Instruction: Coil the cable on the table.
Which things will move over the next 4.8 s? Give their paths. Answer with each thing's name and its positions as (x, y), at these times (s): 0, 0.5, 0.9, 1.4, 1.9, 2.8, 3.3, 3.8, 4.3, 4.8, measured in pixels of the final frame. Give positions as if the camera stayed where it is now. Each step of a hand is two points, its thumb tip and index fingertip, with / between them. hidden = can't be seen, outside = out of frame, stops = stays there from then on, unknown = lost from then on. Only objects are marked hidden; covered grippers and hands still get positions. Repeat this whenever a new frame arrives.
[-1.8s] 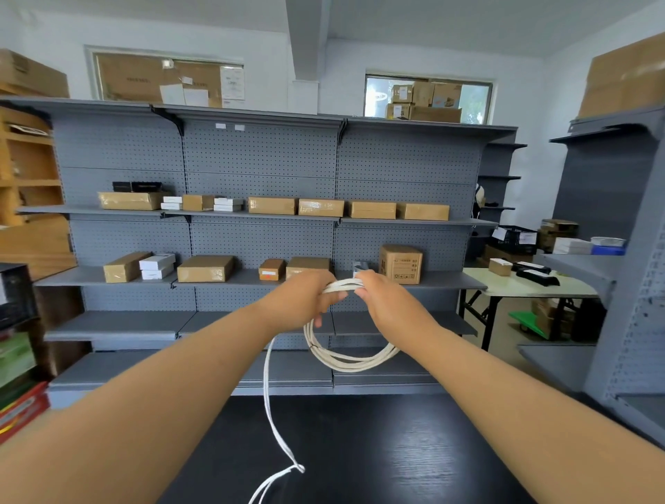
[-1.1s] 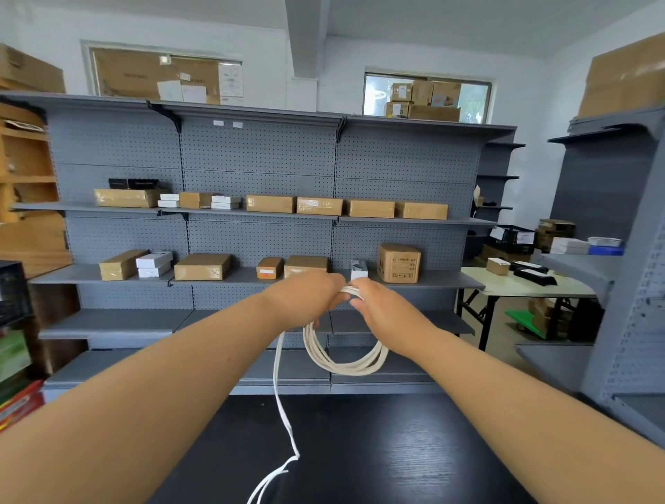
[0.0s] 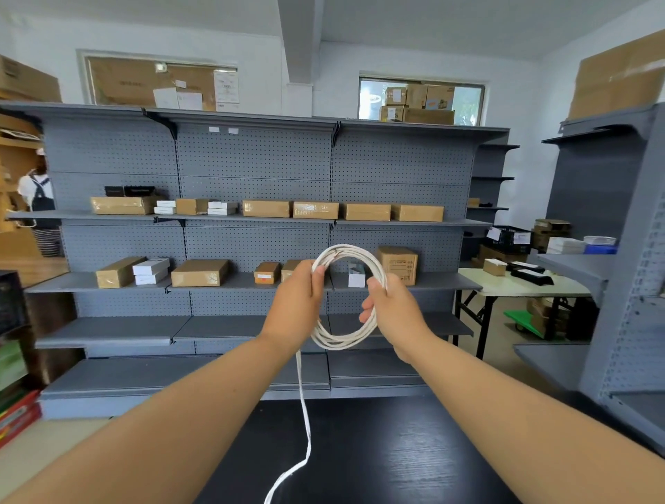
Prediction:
white cable: (347, 301) (325, 338) (341, 337) (342, 313) (339, 333) (364, 324) (357, 315) (348, 311) (342, 328) (356, 306)
left hand: (321, 262)/(320, 284) (338, 292)/(323, 302) (341, 298)/(333, 307) (315, 276)/(313, 285) (333, 289)/(326, 290) (313, 286)/(323, 263) (335, 284)/(343, 285) (324, 278)/(324, 287) (341, 286)/(333, 291) (329, 286)/(333, 287)
right hand: (373, 276)/(367, 281) (342, 295)/(332, 284) (350, 282)/(347, 289) (370, 280)/(365, 275) (345, 289)/(344, 291) (370, 286)/(378, 297) (377, 269)/(374, 277) (369, 281)/(367, 277) (353, 281)/(350, 279) (387, 262)/(383, 269)

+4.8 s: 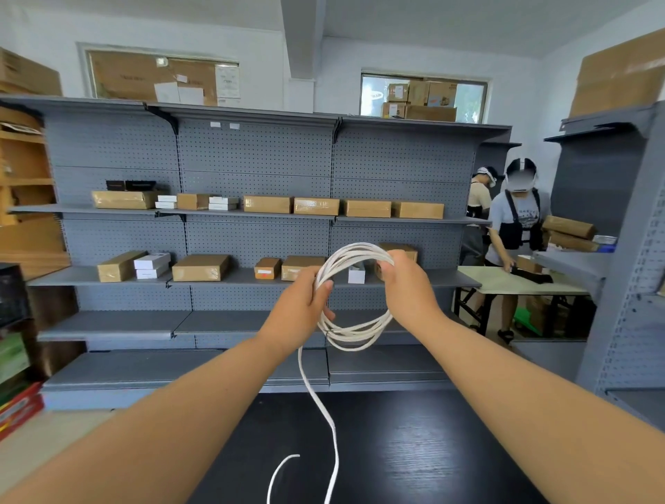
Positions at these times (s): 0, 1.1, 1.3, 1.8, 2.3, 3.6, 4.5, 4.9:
white cable: (354, 299) (361, 315) (362, 312) (350, 307) (336, 312) (331, 324) (345, 308) (336, 331)
left hand: (328, 279)/(332, 280) (334, 280)/(345, 295) (348, 301)/(343, 288) (324, 273)/(328, 282) (332, 269)/(333, 272) (334, 283)/(324, 292) (317, 275)/(316, 283) (330, 281)/(326, 289)
right hand: (385, 256)/(382, 263) (372, 273)/(374, 273) (383, 270)/(385, 277) (371, 280)/(376, 273) (351, 274)/(353, 277) (344, 285)/(337, 266) (379, 279)/(374, 280) (350, 297)/(349, 274)

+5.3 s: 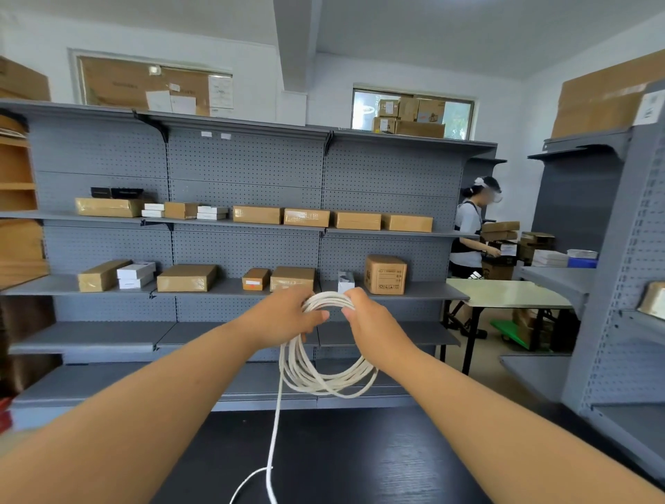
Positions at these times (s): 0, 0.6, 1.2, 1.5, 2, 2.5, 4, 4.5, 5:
white cable: (328, 348) (331, 325) (323, 360) (332, 339) (328, 352) (335, 338) (321, 341) (321, 332) (313, 357)
left hand: (329, 311)/(318, 315) (312, 290)/(312, 295) (325, 310)/(324, 297) (321, 317)/(318, 300) (310, 312)/(310, 316) (317, 297)/(325, 308) (315, 301)/(313, 299) (302, 302)/(303, 305) (315, 312)/(314, 311)
right hand: (343, 304)/(341, 304) (362, 296)/(357, 293) (337, 310)/(341, 317) (359, 294)/(358, 306) (345, 314)/(344, 298) (358, 302)/(357, 308) (344, 297)/(342, 305) (350, 306)/(349, 302) (331, 310)/(325, 314)

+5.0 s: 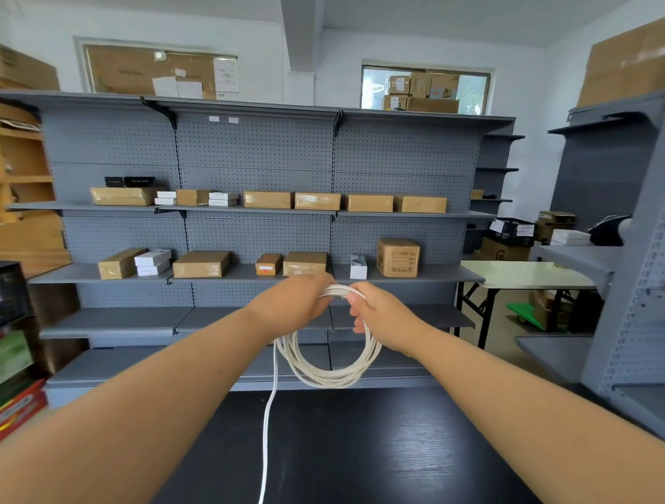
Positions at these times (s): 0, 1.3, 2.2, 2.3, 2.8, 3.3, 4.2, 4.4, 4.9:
white cable: (329, 338) (337, 325) (343, 319) (334, 328) (333, 333) (338, 312) (337, 310) (343, 308) (333, 317)
left hand: (330, 293)/(329, 292) (321, 283)/(318, 288) (315, 281)/(319, 289) (317, 285)/(319, 290) (341, 294)/(335, 293) (327, 279)/(331, 272) (324, 279)/(325, 284) (329, 287)/(325, 281) (319, 276)/(326, 281)
right hand: (346, 291)/(340, 295) (353, 293)/(357, 295) (367, 300)/(369, 291) (356, 301)/(362, 283) (364, 288)/(358, 290) (372, 293)/(364, 297) (372, 279)/(366, 289) (381, 279)/(371, 283) (353, 301)/(362, 276)

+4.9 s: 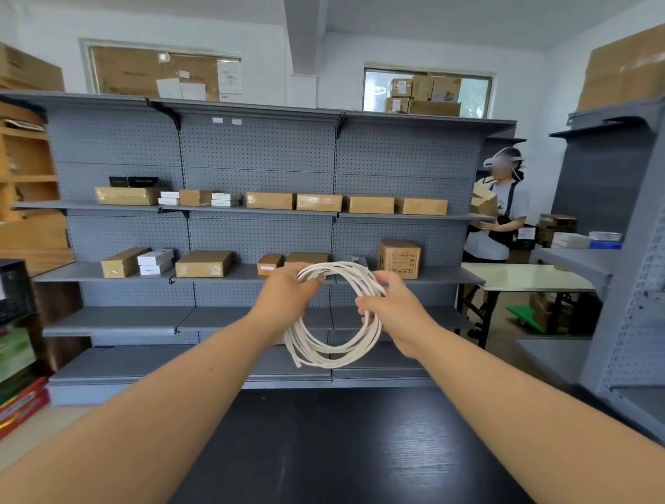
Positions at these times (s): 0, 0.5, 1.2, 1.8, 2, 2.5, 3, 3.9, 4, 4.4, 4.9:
white cable: (335, 315) (340, 297) (335, 323) (357, 313) (358, 304) (351, 306) (340, 318) (335, 348) (336, 349) (339, 350) (347, 355)
left hand: (321, 274)/(328, 279) (329, 294)/(326, 282) (314, 286)/(325, 287) (368, 338)/(336, 255) (359, 375)/(354, 276) (325, 321)/(329, 256) (304, 330)/(311, 305) (321, 354)/(320, 339) (319, 358)/(320, 342) (320, 350)/(320, 341) (317, 352)/(325, 344)
right hand: (354, 299)/(363, 275) (373, 275)/(369, 278) (356, 275)/(351, 282) (374, 264)/(366, 277) (373, 253)/(365, 267) (349, 275)/(345, 295) (334, 300)/(348, 318) (345, 350)/(342, 335) (346, 350)/(344, 335) (354, 347)/(348, 337) (363, 352)/(363, 345)

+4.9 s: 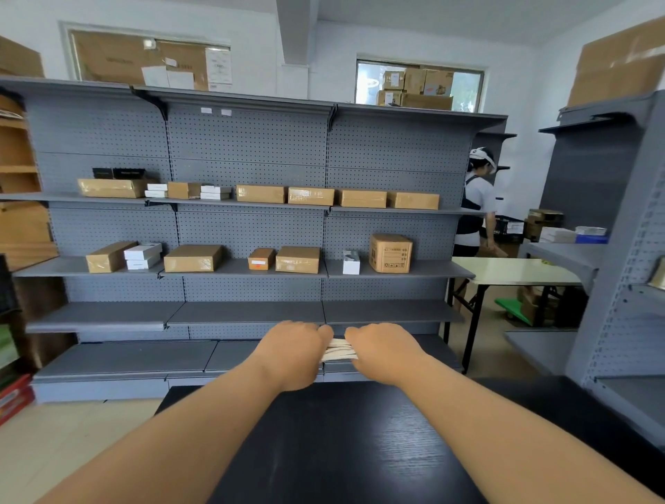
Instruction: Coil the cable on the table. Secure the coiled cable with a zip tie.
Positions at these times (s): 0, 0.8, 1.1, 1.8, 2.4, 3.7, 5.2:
white cable: (339, 350) (364, 370) (396, 393) (481, 423) (496, 432) (467, 461) (469, 476)
white zip tie: hidden hidden hidden outside (579, 481) (494, 471) (481, 447)
left hand: (309, 348)/(317, 340) (347, 365)/(342, 358) (393, 396)/(381, 379) (462, 418)/(455, 411) (482, 432)/(475, 427) (457, 468)/(448, 472) (487, 481)/(456, 479)
right hand: (355, 347)/(356, 340) (388, 365)/(384, 363) (418, 390)/(414, 387) (536, 435)/(536, 423) (593, 502)/(592, 503) (485, 481)/(488, 473) (468, 445)/(461, 452)

